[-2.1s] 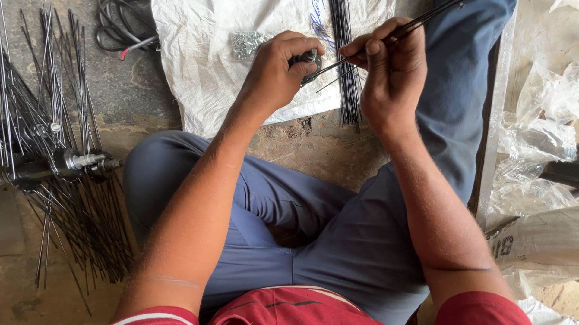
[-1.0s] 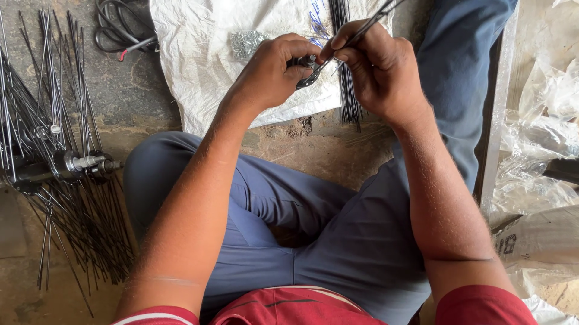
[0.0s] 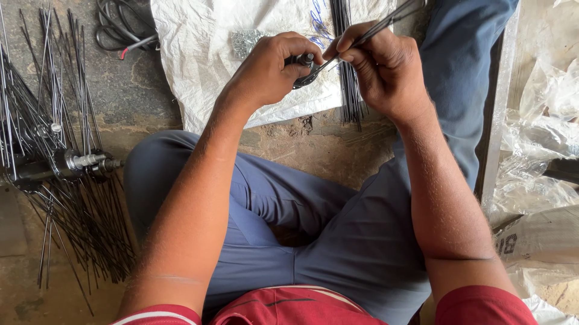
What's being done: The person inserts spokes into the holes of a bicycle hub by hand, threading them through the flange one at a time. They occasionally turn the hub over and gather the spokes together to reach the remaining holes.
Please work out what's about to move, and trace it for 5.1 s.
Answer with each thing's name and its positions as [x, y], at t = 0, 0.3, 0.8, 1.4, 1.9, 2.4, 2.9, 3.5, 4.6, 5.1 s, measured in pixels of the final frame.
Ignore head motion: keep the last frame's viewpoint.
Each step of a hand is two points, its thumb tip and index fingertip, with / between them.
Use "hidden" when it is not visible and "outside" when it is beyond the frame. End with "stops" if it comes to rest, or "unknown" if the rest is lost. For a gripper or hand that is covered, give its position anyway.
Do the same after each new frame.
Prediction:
black bicycle hub: [303, 68] [303, 67] [311, 69] [316, 86] [315, 89] [349, 82] [342, 61] [316, 47] [315, 61] [307, 57]
small bunch of black spokes: [360, 41] [349, 45] [351, 36] [467, 76] [471, 94] [527, 45] hidden hidden hidden hidden
small bunch of black spokes: hidden hidden hidden hidden hidden hidden hidden [384, 46] [493, 62] [493, 77]
left hand: [312, 72]/[320, 62] [311, 70]/[321, 59] [313, 69]/[327, 51] [325, 89]/[345, 70] [324, 92]/[346, 72] [371, 81]/[393, 46] [352, 54]/[383, 17] [341, 51]/[347, 25] [345, 62]/[353, 32] [336, 54]/[340, 27]
right hand: [343, 47]/[345, 54] [335, 52]/[336, 50] [358, 59]/[350, 26] [501, 75]/[517, 54] [549, 90]/[525, 60] [530, 63]/[504, 12] [384, 23]/[383, 22] [402, 5]/[396, 14] outside [552, 70]/outside

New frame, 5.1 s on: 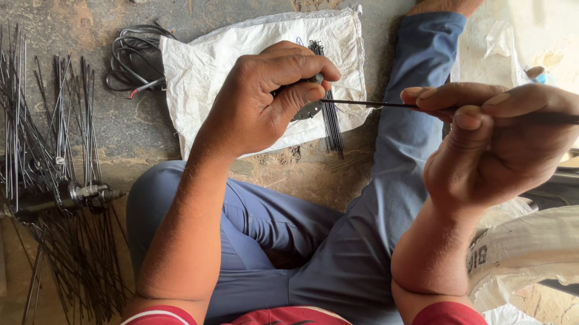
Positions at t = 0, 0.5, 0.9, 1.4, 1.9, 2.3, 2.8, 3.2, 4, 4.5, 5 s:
black bicycle hub: [308, 94] [298, 82] [309, 98] [310, 100] [312, 105] [310, 105] [308, 101] [309, 104] [328, 111] [322, 107] [320, 108]
small bunch of black spokes: [443, 109] [435, 115] [440, 117] [447, 117] [449, 111] [448, 115] [447, 118] [443, 124] [409, 105] [419, 99] [428, 93]
left hand: [330, 92]/[332, 73] [320, 70]/[323, 49] [331, 97]/[335, 78] [332, 100]/[337, 79] [334, 106]/[337, 91] [332, 107]/[335, 93] [329, 102]/[332, 88] [330, 107]/[334, 91] [348, 110]/[357, 95] [339, 101]/[352, 88] [338, 100]/[351, 88]
right hand: [478, 104]/[497, 103] [456, 111]/[488, 115] [462, 116]/[498, 119] [464, 107]/[492, 111] [473, 102]/[498, 111] [469, 106]/[493, 113] [465, 110]/[492, 122] [463, 115]/[482, 130] [396, 100]/[404, 94] [453, 111]/[444, 106] [404, 86]/[404, 82]

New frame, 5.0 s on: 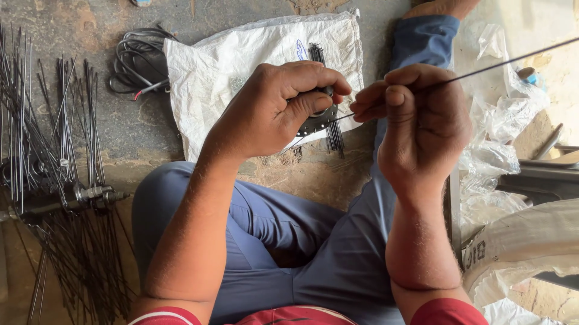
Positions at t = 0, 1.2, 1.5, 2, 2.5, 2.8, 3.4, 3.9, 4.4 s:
black bicycle hub: [317, 107] [303, 101] [305, 101] [311, 107] [318, 109] [317, 108] [315, 97] [302, 95] [326, 124]
small bunch of black spokes: hidden [362, 89] [453, 91] [424, 98] [395, 108] [328, 126] [295, 138] [303, 127] [404, 129]
left hand: [335, 99]/[347, 86] [316, 93]/[333, 75] [321, 93]/[337, 73] [326, 99]/[342, 77] [333, 102]/[349, 78] [332, 95]/[346, 70] [332, 97]/[340, 65] [321, 89]/[328, 47] [342, 121]/[365, 83]
right hand: [397, 83]/[397, 80] [380, 56]/[374, 61] [536, 81]/[572, 58] [467, 82]/[486, 67] [410, 102]/[403, 97] [329, 139]/[330, 116] [298, 137]/[309, 124] [314, 109]/[318, 100] outside/[515, 111]

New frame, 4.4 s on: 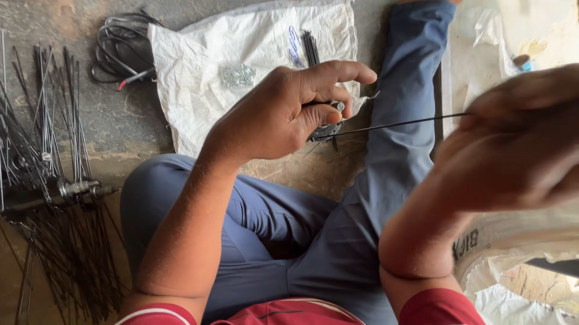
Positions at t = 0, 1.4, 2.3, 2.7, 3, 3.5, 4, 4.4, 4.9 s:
black bicycle hub: [327, 117] [317, 105] [277, 67] [281, 69] [279, 70] [283, 76] [285, 76] [280, 74] [273, 70]
small bunch of black spokes: hidden hidden [386, 57] [402, 72] [399, 68] [408, 85] [411, 65] [295, 162] [331, 138]
left hand: [343, 114]/[369, 75] [325, 106]/[355, 51] [291, 47]/outside [294, 51]/outside [294, 51]/outside [300, 55]/outside [297, 58]/outside [293, 57]/outside [295, 55]/outside
right hand: outside/[524, 107] [357, 91]/[355, 92] [407, 29]/[415, 18] [407, 65]/[424, 58] [386, 68]/[401, 61] [371, 69]/[376, 72] [387, 63]/[399, 58] [321, 145]/[300, 140] [365, 136]/[350, 126]

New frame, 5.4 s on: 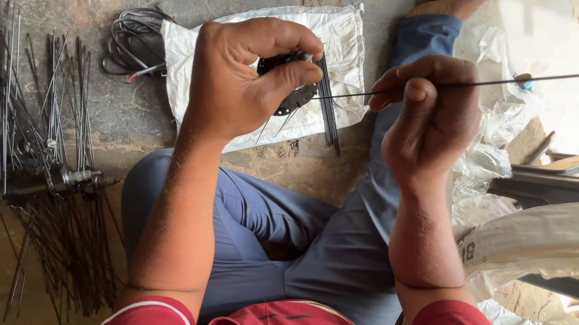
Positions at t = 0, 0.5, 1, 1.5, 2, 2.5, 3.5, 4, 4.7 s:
black bicycle hub: [289, 79] [289, 75] [283, 71] [278, 57] [282, 56] [287, 58] [270, 48] [286, 57] [289, 58]
single black spoke: hidden hidden hidden [423, 79] [420, 80] [409, 69] hidden hidden hidden
small bunch of black spokes: hidden hidden hidden hidden hidden hidden [372, 79] [398, 78] [397, 78]
left hand: [324, 71]/[315, 56] [325, 68]/[313, 48] [319, 62]/[300, 28] [315, 38]/[288, 10] [322, 40]/[295, 11] [326, 47]/[303, 17] [305, 27]/[283, 8] [323, 40]/[301, 12] [330, 43]/[308, 24]
right hand: [419, 86]/[415, 76] [322, 98]/[333, 92] [329, 97]/[333, 98] [460, 72]/[470, 59] [424, 80]/[433, 74] [377, 70]/[380, 63] [397, 49]/[399, 48] [387, 78]/[403, 74] [382, 78]/[397, 75]

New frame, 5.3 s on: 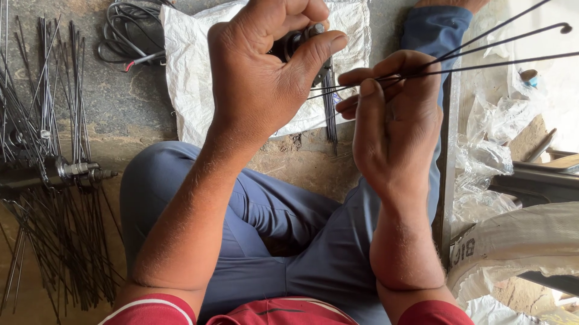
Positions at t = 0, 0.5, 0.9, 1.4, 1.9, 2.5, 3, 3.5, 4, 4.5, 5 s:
black bicycle hub: [303, 49] [315, 62] [317, 60] [314, 60] [305, 56] [312, 62] [319, 67] [316, 66] [319, 68] [310, 66] [305, 61]
small bunch of black spokes: [407, 76] [415, 89] [383, 101] [379, 122] [441, 129] [464, 120] [462, 111] [460, 101] [447, 87] hidden hidden
left hand: [347, 35]/[325, 17] [358, 47]/[336, 33] [360, 48]/[334, 25] [359, 46]/[331, 30] [351, 45]/[324, 25] [358, 49]/[332, 38] [361, 58]/[334, 31] [360, 56]/[334, 22] [360, 59]/[339, 31] [352, 54]/[328, 22] [347, 48]/[322, 26]
right hand: [372, 81]/[380, 74] [376, 88]/[375, 77] [378, 93]/[450, 18] [421, 87]/[488, 14] [463, 115]/[500, 82] [443, 111]/[469, 94] [426, 79]/[432, 56] [483, 92]/[492, 83] [445, 82]/[452, 81] [350, 80]/[346, 78] [328, 92]/[335, 95]

